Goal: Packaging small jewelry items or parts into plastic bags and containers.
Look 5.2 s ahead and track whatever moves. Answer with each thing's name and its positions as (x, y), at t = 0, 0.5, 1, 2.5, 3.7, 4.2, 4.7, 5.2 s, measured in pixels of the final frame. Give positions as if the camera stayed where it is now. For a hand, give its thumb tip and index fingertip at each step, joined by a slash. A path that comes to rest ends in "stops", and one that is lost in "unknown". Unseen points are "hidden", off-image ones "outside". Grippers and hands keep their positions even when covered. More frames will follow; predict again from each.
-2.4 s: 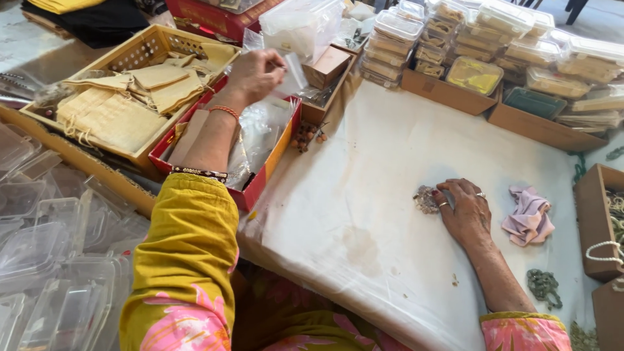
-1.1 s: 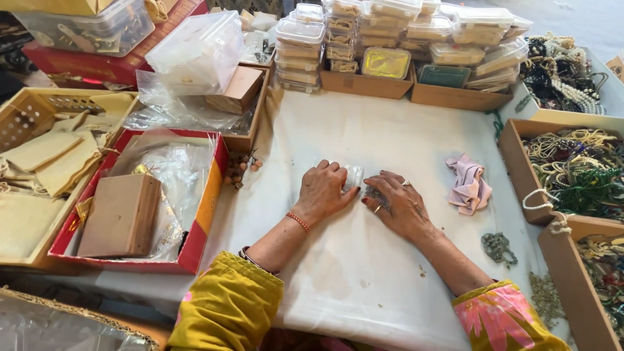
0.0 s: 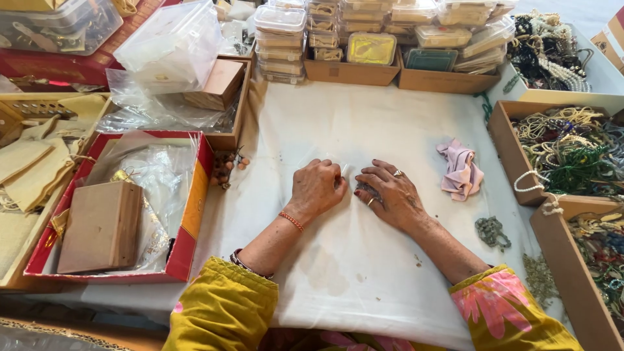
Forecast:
small clear zip bag: (345, 174) (343, 174) (345, 171) (335, 157) (348, 175) (336, 171) (340, 167) (340, 167)
left hand: (341, 181)/(335, 183) (340, 180)/(338, 182) (342, 182)/(338, 182) (342, 180)/(342, 176) (364, 201)/(363, 196) (359, 192)/(362, 184) (358, 190)/(364, 180) (358, 192)/(367, 175)
right hand: (358, 194)/(358, 178) (373, 194)/(360, 183) (365, 188)/(357, 175) (363, 192)/(352, 180) (370, 175)/(366, 168) (369, 184)/(364, 169) (369, 186)/(368, 159) (371, 189)/(369, 160)

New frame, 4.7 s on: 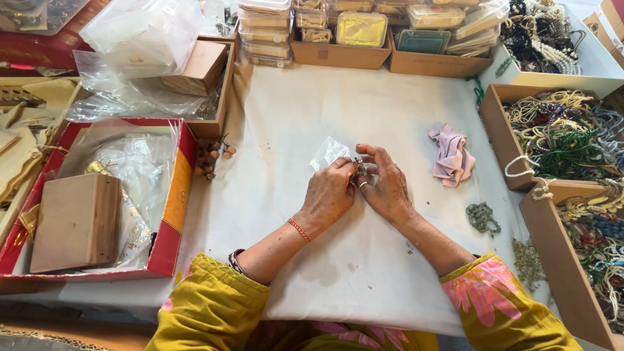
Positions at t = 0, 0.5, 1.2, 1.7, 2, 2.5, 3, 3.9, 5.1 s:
small clear zip bag: (331, 156) (330, 156) (329, 151) (322, 152) (326, 155) (329, 152) (335, 157) (348, 170) (348, 173)
silver jewelry on a yellow card: (356, 170) (358, 170) (358, 165) (342, 167) (349, 173) (327, 154) (336, 167) hidden (344, 183)
left hand: (348, 179)/(355, 169) (349, 182)/(358, 164) (349, 177)/(356, 157) (338, 174)/(345, 152) (347, 179)/(354, 161) (328, 158)/(335, 135) (321, 158)/(336, 134) (339, 178)/(357, 154) (335, 173)/(361, 153)
right hand: (360, 175)/(359, 148) (362, 178)/(360, 149) (359, 173)/(364, 152) (355, 174)/(353, 164) (356, 173)/(358, 161) (362, 163)/(375, 137) (357, 167)/(360, 153) (366, 170)/(357, 167) (363, 171)/(364, 144)

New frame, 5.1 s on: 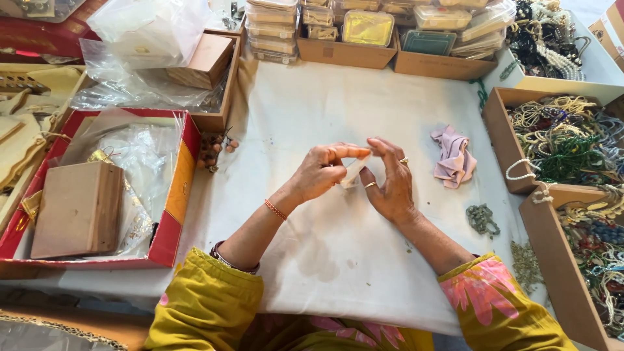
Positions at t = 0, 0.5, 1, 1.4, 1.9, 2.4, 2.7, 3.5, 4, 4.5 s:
small clear zip bag: (353, 172) (368, 158) (364, 148) (357, 159) (362, 153) (362, 152) (364, 160) (361, 161) (364, 164) (366, 172)
silver jewelry on a yellow card: (348, 182) (362, 166) (352, 156) (349, 172) (356, 167) (354, 164) (360, 173) (355, 170) (362, 173) (367, 177)
left hand: (340, 171)/(367, 152) (355, 153)/(360, 154) (349, 149)/(352, 142) (351, 156)/(355, 153) (353, 160)/(358, 157) (352, 156)/(358, 148) (357, 164)/(363, 156) (351, 156)/(355, 138) (355, 166)/(359, 152) (356, 182)/(362, 178)
right hand: (367, 170)/(370, 143) (382, 152)/(385, 147) (380, 154)/(379, 151) (376, 154)/(372, 148) (372, 156)/(364, 155) (377, 157)/(375, 151) (380, 159)/(378, 154) (371, 164)/(372, 158) (380, 155)/(377, 154) (393, 148)/(396, 136)

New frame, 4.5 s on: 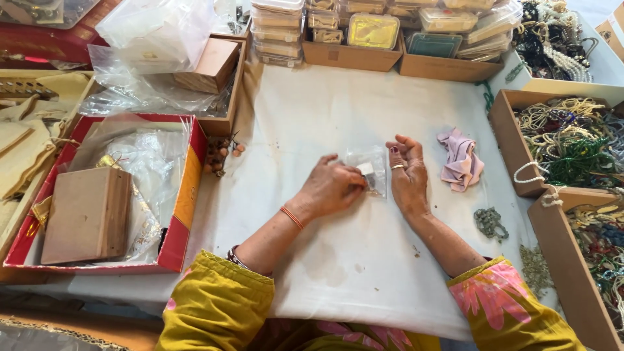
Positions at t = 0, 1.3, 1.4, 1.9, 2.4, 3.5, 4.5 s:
small clear zip bag: (368, 173) (351, 178) (353, 179) (347, 174) (350, 174) (344, 173) (343, 179)
silver jewelry on a yellow card: (369, 177) (347, 177) (350, 178) (344, 175) (348, 177) (346, 174) (341, 175)
left hand: (358, 183)/(364, 179) (336, 159)/(329, 164) (340, 165)/(332, 167) (331, 154)/(337, 136) (339, 164)/(343, 161) (333, 159)/(334, 157) (59, 133)/(51, 121)
right hand: (395, 149)/(398, 137) (389, 146)/(383, 144) (389, 147)/(382, 144) (388, 148)/(383, 146) (387, 151)/(382, 149) (372, 160)/(371, 156) (366, 167)/(365, 163)

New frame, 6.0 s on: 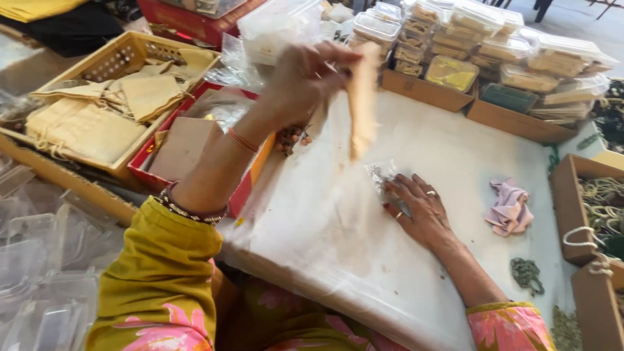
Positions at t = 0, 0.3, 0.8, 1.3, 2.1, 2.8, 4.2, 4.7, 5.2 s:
small clear zip bag: (382, 180) (382, 180) (382, 180) (382, 180) (395, 184) (396, 188) (426, 174) (415, 178) (410, 183)
silver jewelry on a yellow card: (383, 185) hidden hidden hidden (395, 189) (395, 189) (434, 180) (420, 185) (411, 191)
beige cloth drawstring pouch: (363, 99) (394, 162) (382, 156) (378, 154) (379, 153) (376, 151) (374, 152) (379, 157) (382, 157)
left hand: (344, 77)/(356, 62) (410, 146)/(414, 136) (365, 138)/(363, 133) (390, 177)/(388, 169) (382, 164)/(382, 153) (383, 178)/(378, 176) (387, 177)/(391, 166) (397, 188)/(399, 166) (394, 190)/(403, 166)
right hand: (389, 206)/(390, 183) (389, 202)/(389, 184) (394, 200)/(395, 180) (389, 202)/(393, 186) (409, 196)/(410, 192) (397, 200)/(401, 185) (428, 191)/(442, 167) (412, 188)/(419, 171) (407, 190)/(409, 181)

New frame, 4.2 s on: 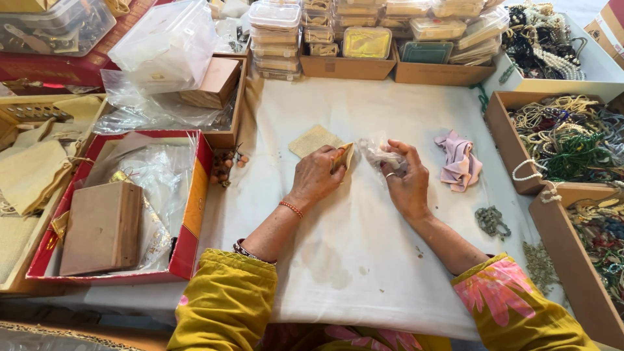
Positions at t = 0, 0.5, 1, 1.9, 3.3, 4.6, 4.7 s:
small clear zip bag: (379, 158) (371, 166) (367, 171) (371, 166) (361, 166) (371, 156) (377, 157)
silver jewelry on a yellow card: (388, 159) (377, 168) (370, 176) (373, 170) (361, 169) hidden hidden
beige cloth drawstring pouch: (321, 146) (328, 151) (330, 150) (334, 149) (326, 140) (331, 151) (333, 151)
left hand: (342, 168)/(342, 155) (355, 177)/(350, 154) (354, 179)/(354, 152) (354, 174)/(355, 147) (351, 173)/(354, 140) (352, 178)/(361, 144) (360, 182)/(370, 148)
right hand: (386, 169)/(391, 142) (369, 172)/(371, 153) (366, 175)/(364, 165) (366, 172)/(373, 154) (362, 183)/(355, 145) (369, 170)/(357, 157) (370, 170)/(358, 153)

